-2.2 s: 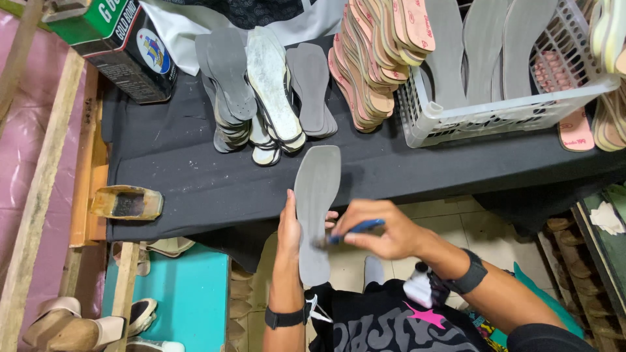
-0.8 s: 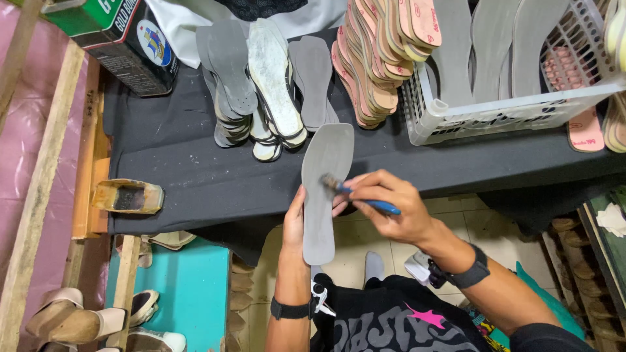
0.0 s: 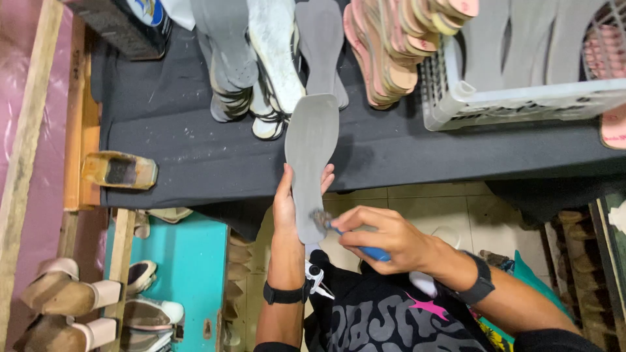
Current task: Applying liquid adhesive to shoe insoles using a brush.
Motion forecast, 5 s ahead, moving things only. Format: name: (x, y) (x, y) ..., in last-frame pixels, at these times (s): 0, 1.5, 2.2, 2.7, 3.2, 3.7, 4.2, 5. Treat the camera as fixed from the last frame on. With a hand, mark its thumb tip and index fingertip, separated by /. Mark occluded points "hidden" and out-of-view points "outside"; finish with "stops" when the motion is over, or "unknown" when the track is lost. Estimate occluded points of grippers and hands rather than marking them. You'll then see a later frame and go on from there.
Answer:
grey shoe insole: (310, 166) (182, 160) (188, 158) (180, 160) (181, 166) (186, 170) (192, 177) (247, 187)
blue-handled glue brush: (351, 238) (188, 243) (199, 218) (189, 219) (183, 235) (181, 236) (186, 253) (264, 256)
left hand: (285, 165)/(314, 157) (158, 166)/(185, 155) (162, 159)/(193, 151) (152, 162)/(184, 151) (154, 167)/(185, 156) (161, 173)/(190, 162) (165, 178)/(194, 167) (222, 193)/(246, 179)
right hand: (351, 250)/(344, 242) (174, 254)/(162, 253) (182, 226)/(175, 223) (169, 228)/(167, 226) (166, 245)/(163, 244) (165, 243)/(158, 242) (172, 265)/(163, 260) (261, 267)/(252, 263)

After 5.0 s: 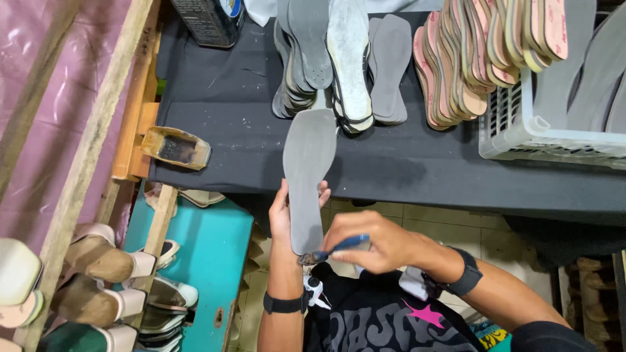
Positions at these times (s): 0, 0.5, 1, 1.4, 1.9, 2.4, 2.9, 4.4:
grey shoe insole: (306, 180) (282, 191) (198, 220) (184, 215) (185, 206) (275, 178) (457, 195) (557, 72)
blue-handled glue brush: (335, 248) (310, 255) (206, 155) (159, 145) (174, 153) stops
left hand: (282, 182)/(306, 172) (250, 194)/(274, 181) (145, 237)/(168, 218) (123, 225)/(150, 208) (128, 207)/(155, 191) (242, 166)/(266, 160) (474, 170)/(495, 171) (486, 99)/(503, 92)
right hand: (337, 258)/(329, 253) (310, 264)/(308, 260) (202, 158)/(198, 151) (166, 160)/(143, 150) (197, 185)/(160, 156) (314, 173)/(307, 154) (555, 209)/(577, 185) outside

